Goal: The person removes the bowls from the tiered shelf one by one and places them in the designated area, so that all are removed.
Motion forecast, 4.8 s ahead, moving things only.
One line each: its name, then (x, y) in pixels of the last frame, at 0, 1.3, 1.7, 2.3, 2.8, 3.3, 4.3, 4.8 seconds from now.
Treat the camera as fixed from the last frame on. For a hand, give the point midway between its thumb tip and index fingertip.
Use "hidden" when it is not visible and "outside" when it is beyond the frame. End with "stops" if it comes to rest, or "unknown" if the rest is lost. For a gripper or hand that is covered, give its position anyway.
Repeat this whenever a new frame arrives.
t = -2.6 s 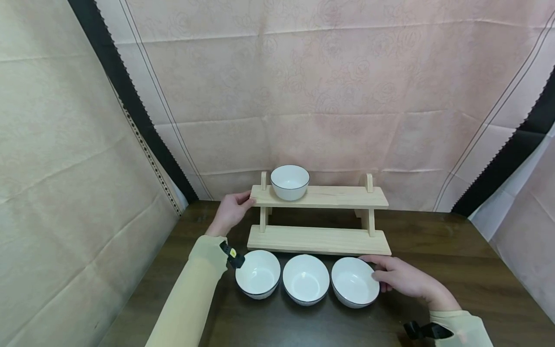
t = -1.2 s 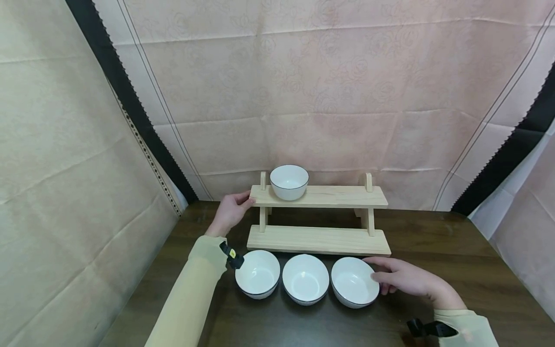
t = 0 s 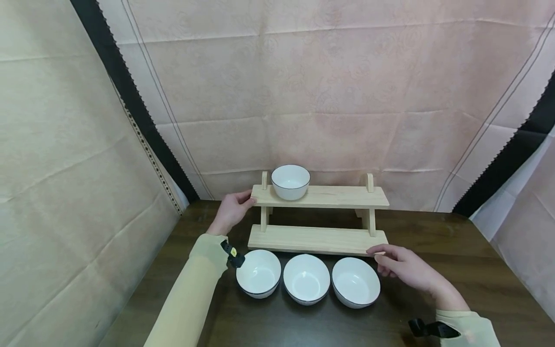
right hand: (369, 255) (315, 191) (307, 181) (301, 177) (300, 178) (300, 178) (302, 181) (304, 182)

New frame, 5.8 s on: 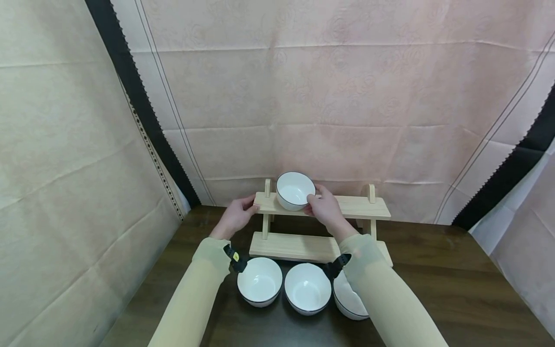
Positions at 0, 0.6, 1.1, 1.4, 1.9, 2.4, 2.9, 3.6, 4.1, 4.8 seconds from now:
white bowl with dark rim: (296, 191) (297, 191) (303, 194) (308, 200) (313, 215) (327, 231) (347, 246) (367, 257) (384, 264) (399, 274)
right hand: (308, 191) (309, 191) (316, 195) (322, 201) (329, 214) (344, 230) (363, 242) (381, 251) (395, 253) (407, 259)

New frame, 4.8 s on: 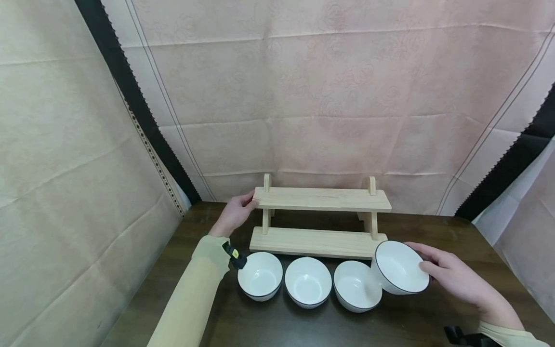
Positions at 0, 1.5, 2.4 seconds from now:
white bowl with dark rim: (400, 268) (409, 284) (409, 288)
right hand: (408, 253) (414, 268) (416, 273)

